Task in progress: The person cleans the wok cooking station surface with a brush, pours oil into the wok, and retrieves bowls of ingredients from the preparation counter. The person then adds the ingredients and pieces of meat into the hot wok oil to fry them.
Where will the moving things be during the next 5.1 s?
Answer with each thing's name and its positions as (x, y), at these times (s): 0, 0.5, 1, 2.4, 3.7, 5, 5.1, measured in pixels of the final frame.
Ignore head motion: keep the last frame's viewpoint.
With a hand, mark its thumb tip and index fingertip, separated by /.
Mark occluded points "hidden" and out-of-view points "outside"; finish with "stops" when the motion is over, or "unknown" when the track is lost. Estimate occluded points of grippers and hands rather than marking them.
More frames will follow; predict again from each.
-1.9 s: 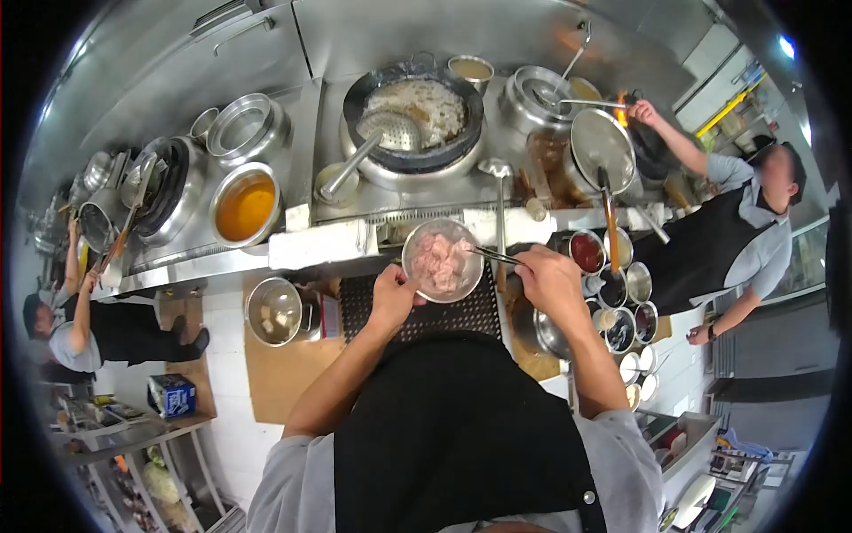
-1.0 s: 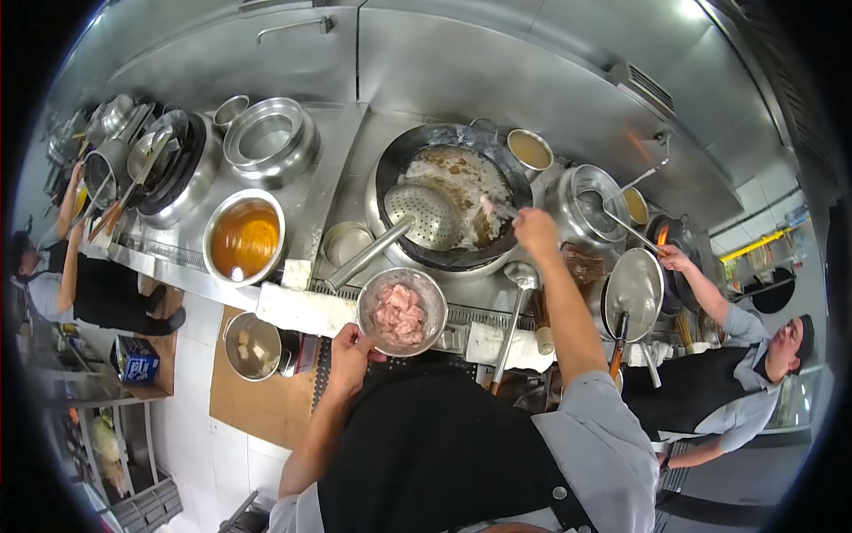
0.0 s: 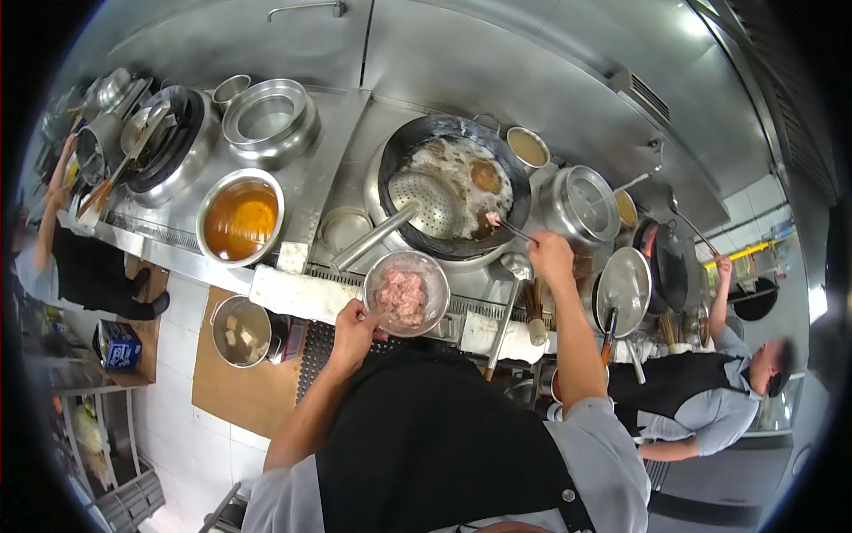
small steel bowl: (406, 293) (404, 278) (410, 289) (398, 288) (411, 259) (406, 280) (406, 280)
metal tongs: (515, 231) (455, 271) (525, 241) (516, 187) (456, 261) (471, 270) (504, 239)
raw meat piece: hidden hidden hidden hidden hidden (428, 270) (459, 231)
left hand: (379, 312)/(369, 314) (375, 306)/(366, 305) (384, 305)/(375, 308) (372, 309)/(367, 311) (385, 286)/(379, 284) (374, 303)/(364, 303) (378, 301)/(368, 302)
right hand: (531, 241)/(533, 235) (480, 275)/(479, 259) (538, 256)/(537, 249) (524, 201)/(527, 195) (484, 267)/(482, 260) (499, 281)/(500, 270) (524, 256)/(524, 246)

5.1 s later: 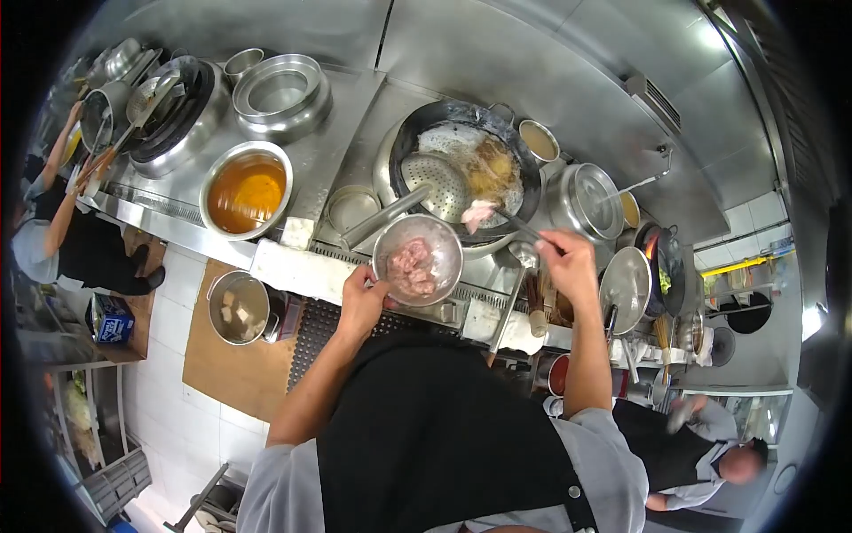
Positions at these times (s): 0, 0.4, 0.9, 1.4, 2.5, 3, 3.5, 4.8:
small steel bowl: (418, 260) (400, 257) (422, 249) (410, 239) (421, 238) (405, 245) (414, 246) (402, 258)
metal tongs: (520, 225) (535, 181) (445, 264) (495, 201) (455, 257) (518, 214) (475, 241) (495, 205)
raw meat piece: (477, 213) (509, 185) hidden hidden hidden hidden hidden hidden
right hand: (539, 243)/(540, 233) (544, 194)/(549, 187) (470, 280)/(471, 268) (520, 215)/(518, 206) (474, 277)/(478, 265) (529, 226)/(529, 219) (502, 249)/(503, 238) (506, 211)/(506, 197)

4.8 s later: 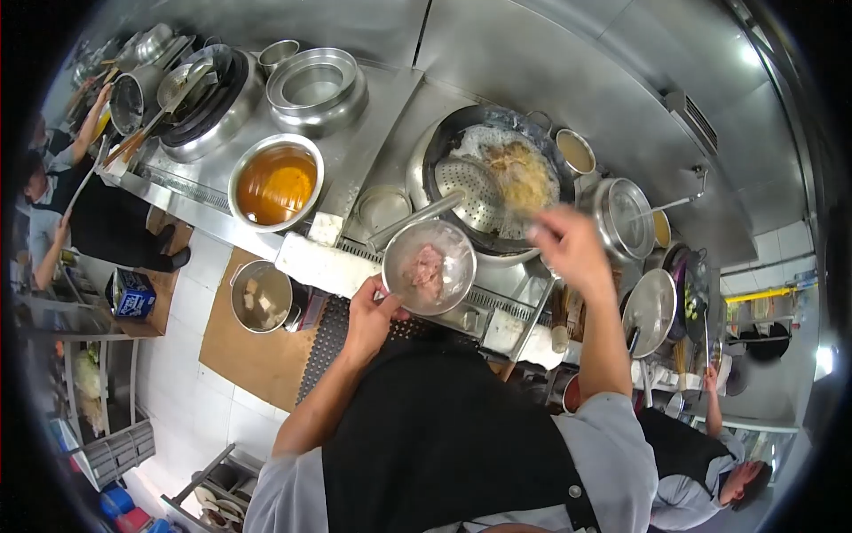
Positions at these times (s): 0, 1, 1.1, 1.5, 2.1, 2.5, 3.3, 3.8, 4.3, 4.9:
small steel bowl: (429, 266) (428, 278) (429, 281) (446, 253) (453, 255) (431, 248) (437, 276) (464, 262) (433, 222) (420, 278)
metal tongs: (527, 221) (523, 167) (534, 144) (477, 264) (471, 259) (526, 183) (448, 327) (471, 288) (537, 210) (604, 273)
raw meat piece: hidden hidden hidden hidden hidden hidden (420, 302) (453, 272) (513, 188) hidden
left hand: (399, 293)/(392, 292) (403, 298)/(395, 297) (403, 298)/(395, 298) (412, 274)/(403, 273) (421, 273)/(412, 273) (409, 272)/(403, 271) (397, 310)/(383, 309) (431, 285)/(419, 282) (424, 241)/(415, 242) (389, 286)/(381, 285)
right hand: (537, 228)/(538, 214) (539, 169)/(540, 168) (542, 151)/(544, 147) (502, 280)/(506, 271) (501, 264)/(500, 254) (543, 196)/(542, 190) (473, 348)/(477, 336) (493, 303)/(497, 293) (553, 224)/(554, 218) (594, 312)/(605, 303)

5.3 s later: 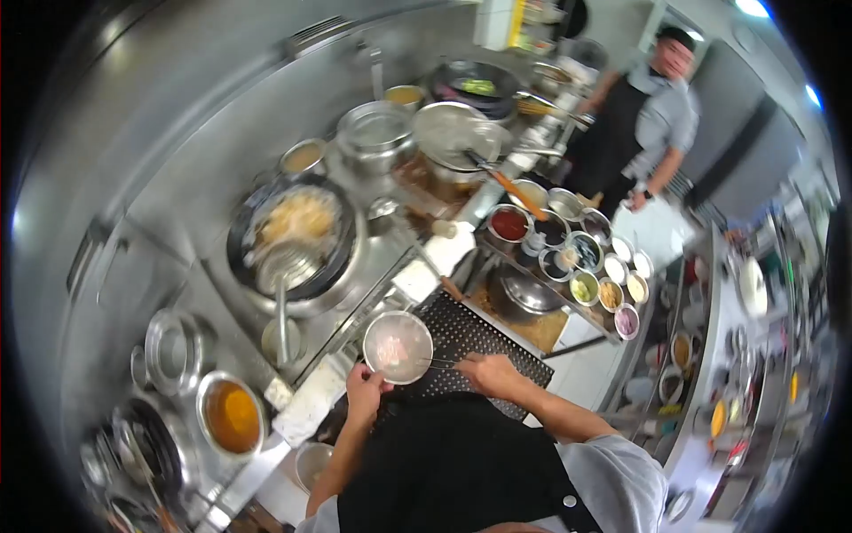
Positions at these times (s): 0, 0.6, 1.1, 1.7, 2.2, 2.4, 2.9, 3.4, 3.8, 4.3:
small steel bowl: (398, 346) (605, 427) (647, 499) outside stops
metal tongs: (441, 362) (665, 460) outside (661, 474) (593, 396) (560, 379) (536, 312) (588, 278) (638, 356) (716, 449)
left hand: (382, 369)/(376, 372) (600, 437)/(599, 434) (659, 504)/(658, 501) (481, 399)/(478, 394) (440, 485)/(440, 484) (410, 483)/(407, 483) (385, 398)/(382, 395) (424, 409)/(423, 409) (428, 377)/(429, 376) (495, 411)/(492, 413)
right hand: (467, 366)/(460, 361) (653, 482)/(657, 475) outside (653, 486)/(649, 487) (599, 409)/(597, 400) (576, 388)/(568, 381) (552, 320)/(544, 317) (594, 293)/(586, 289) (639, 370)/(636, 364) (712, 452)/(709, 450)

